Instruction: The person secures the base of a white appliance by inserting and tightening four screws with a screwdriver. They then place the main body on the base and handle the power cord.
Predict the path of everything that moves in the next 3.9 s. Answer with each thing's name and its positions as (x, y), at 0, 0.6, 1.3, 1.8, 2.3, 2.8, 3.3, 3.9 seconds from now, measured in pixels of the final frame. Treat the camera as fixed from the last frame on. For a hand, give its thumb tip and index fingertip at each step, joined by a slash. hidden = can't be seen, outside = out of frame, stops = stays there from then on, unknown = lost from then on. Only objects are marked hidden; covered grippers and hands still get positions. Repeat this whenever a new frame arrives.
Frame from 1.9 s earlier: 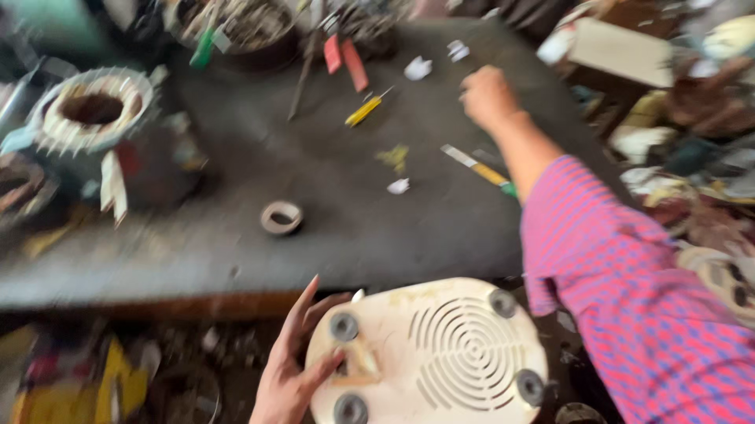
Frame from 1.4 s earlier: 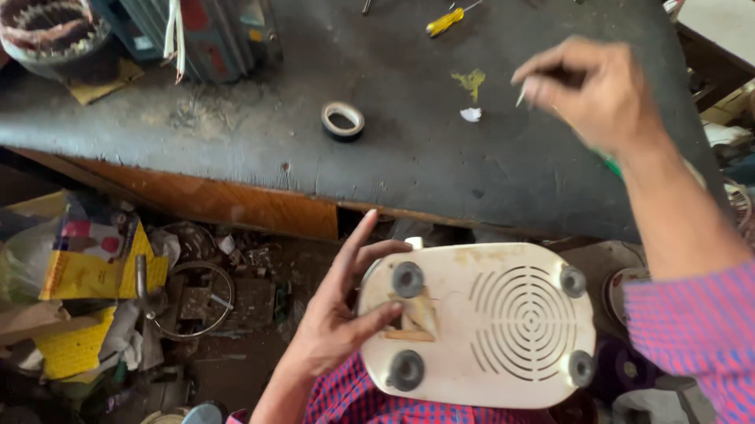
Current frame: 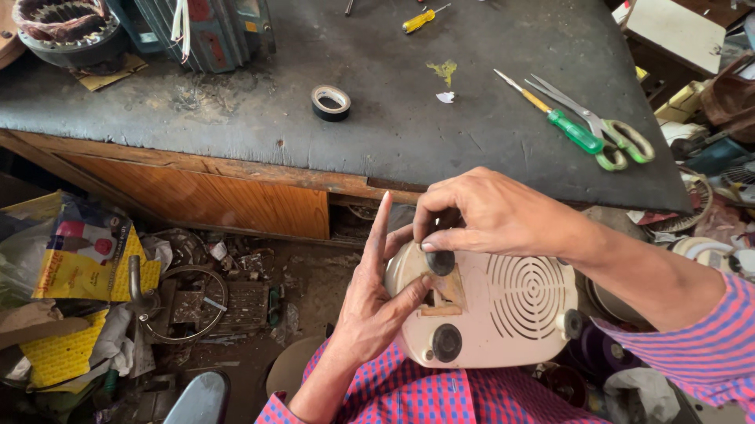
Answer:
white mixer grinder appliance: (484, 298) (474, 289) (474, 288) (488, 279) (474, 258) (499, 288) stops
green-handled screwdriver with yellow sleeve: (551, 113) (551, 113) (551, 113) (551, 113) (551, 113) (551, 113) (707, 138) (654, 230)
small metal screw: (425, 246) (420, 242) hidden hidden hidden hidden (474, 253) (473, 249)
left hand: (436, 282)/(384, 195) (429, 276)/(382, 193) (429, 280)/(390, 191) (495, 267)/(454, 184) (480, 267)/(459, 191) (475, 272)/(443, 190) (473, 264)/(453, 175) (472, 265)/(453, 175)
right hand: (432, 250)/(430, 237) (428, 273)/(427, 228) (435, 256)/(434, 235) (493, 234)/(499, 216) (487, 250)/(500, 232) (564, 141)/(572, 115) (752, 150)/outside (683, 243)/(678, 223)

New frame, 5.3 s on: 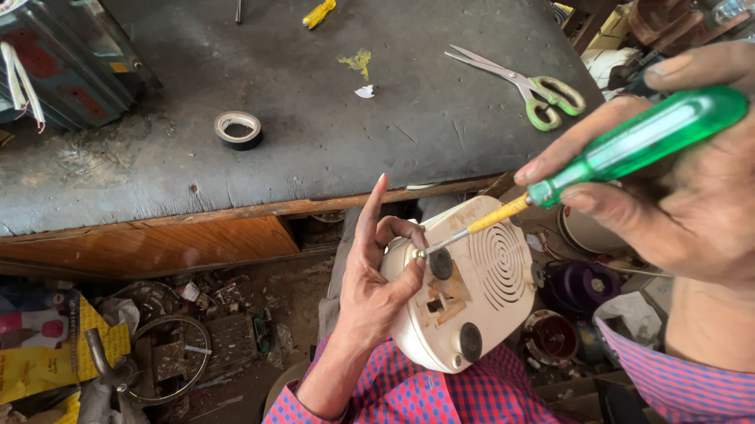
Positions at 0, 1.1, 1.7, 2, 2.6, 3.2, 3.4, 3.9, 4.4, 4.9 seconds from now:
green-handled screwdriver with yellow sleeve: (554, 188) (568, 205) (561, 194) (567, 206) (567, 199) (567, 204) (565, 203) (567, 201) (561, 194) (560, 195)
right hand: (575, 186)/(634, 83) (597, 204)/(699, 107) (574, 185)/(696, 82) (586, 203)/(675, 100) (618, 190)/(679, 103) (614, 177)/(667, 103) (637, 190)/(656, 98) (613, 157)/(675, 72) (631, 162)/(680, 73) (613, 177)/(670, 95)

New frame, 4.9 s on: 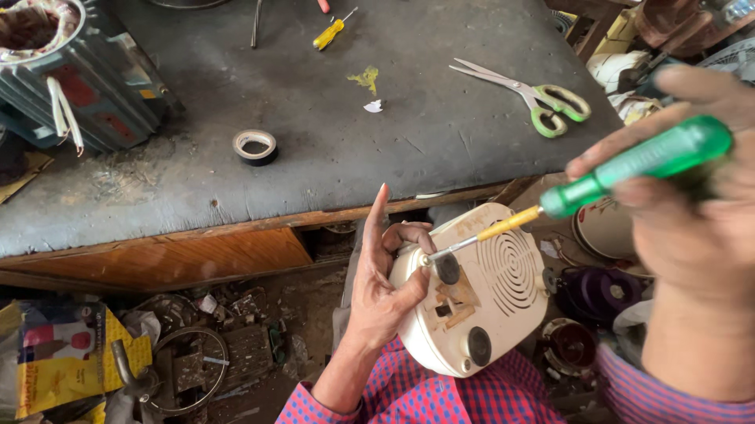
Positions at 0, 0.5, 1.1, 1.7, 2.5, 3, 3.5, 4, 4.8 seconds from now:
green-handled screwdriver with yellow sleeve: (564, 200) (564, 204) (564, 206) (561, 209) (560, 207) (557, 206) (554, 206) (554, 204) (555, 216)
left hand: (425, 273)/(384, 190) (424, 272)/(380, 185) (425, 268)/(374, 191) stops
right hand: (616, 181)/(667, 101) (640, 173)/(672, 90) (618, 176)/(672, 99) (614, 175)/(661, 101) (609, 179)/(656, 97) (622, 168)/(671, 84) (617, 194)/(662, 116) (602, 166)/(657, 96) (606, 216)/(648, 142)

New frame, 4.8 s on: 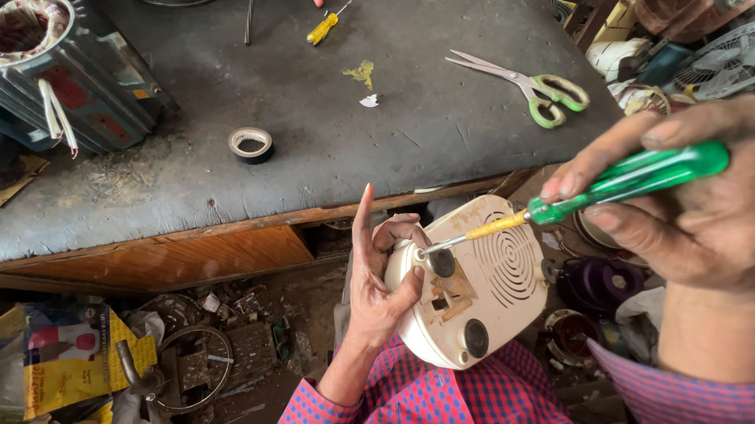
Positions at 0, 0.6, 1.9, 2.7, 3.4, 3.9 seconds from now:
white mixer grinder appliance: (466, 283) (466, 282) (459, 293) (462, 295) stops
green-handled screwdriver with yellow sleeve: (552, 208) (549, 209) (626, 184) (650, 181) (620, 186) (621, 183)
left hand: (423, 269)/(368, 185) (425, 272)/(371, 186) (401, 294)/(391, 215) (419, 318)/(415, 239) (418, 318)/(410, 231) (411, 300)/(392, 216)
right hand: (603, 207)/(645, 131) (610, 213)/(553, 186) (670, 194)/(666, 168) (687, 182)/(677, 167) (655, 192)/(619, 167) (658, 189)/(651, 170)

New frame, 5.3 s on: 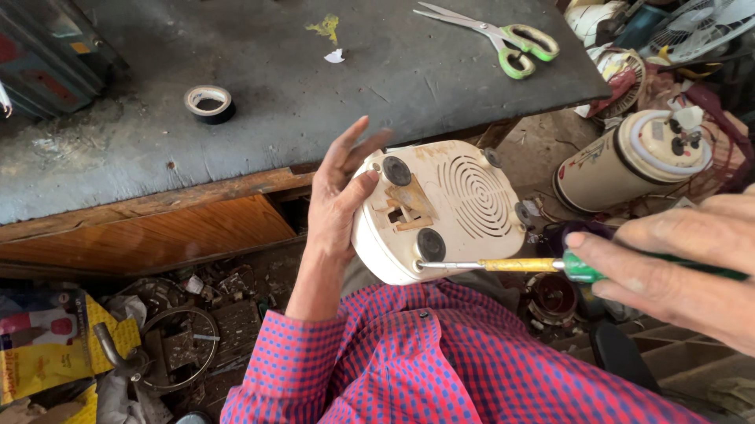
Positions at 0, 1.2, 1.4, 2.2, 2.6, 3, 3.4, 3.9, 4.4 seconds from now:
white mixer grinder appliance: (439, 212) (408, 226) (380, 237) (381, 229) (384, 229) (386, 227) (389, 239) (394, 230) (399, 233)
green-handled screwdriver with yellow sleeve: (572, 265) (566, 189) (612, 128) (643, 182) (647, 186) (637, 164) (611, 162) (602, 168) outside
left hand: (381, 172)/(363, 120) (334, 217)/(316, 154) (285, 233)/(282, 172) (290, 220)/(287, 168) (292, 217)/(289, 168) (296, 215)/(291, 164) (302, 227)/(296, 167) (313, 219)/(302, 165) (299, 243)/(295, 178)
right hand: (599, 287)/(563, 249) (591, 238)/(556, 193) (649, 163)/(638, 137) (685, 189)/outside (689, 199)/outside (670, 200)/(747, 145) (624, 209)/(693, 134) (606, 214)/(676, 152) (558, 3)/outside

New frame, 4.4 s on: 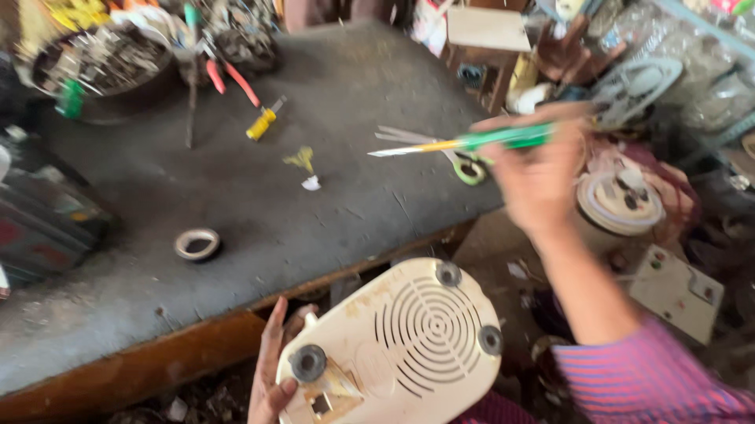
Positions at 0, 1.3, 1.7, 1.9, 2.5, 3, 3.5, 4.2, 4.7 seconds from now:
white mixer grinder appliance: (392, 347) (398, 399) (469, 389) (497, 374) (438, 197) (351, 139) (340, 146) (345, 144) (347, 149)
green-handled screwdriver with yellow sleeve: (466, 141) (373, 189) (373, 189) (373, 189) (373, 189) hidden hidden hidden hidden
left hand: (292, 382)/(283, 302) (285, 423)/(266, 375) outside/(305, 346) outside/(347, 383) (317, 368)/(322, 288) (209, 213)/(217, 163) (311, 198)/(277, 158) (289, 196)/(271, 161) (290, 201)/(275, 167)
right hand: (491, 144)/(530, 122) (422, 329)/(397, 326) (433, 246)/(420, 267) (489, 214)/(482, 230) outside/(561, 1) (435, 23)/(426, 35) (364, 22)/(359, 16) (375, 52)/(338, 35) (348, 42)/(341, 25)

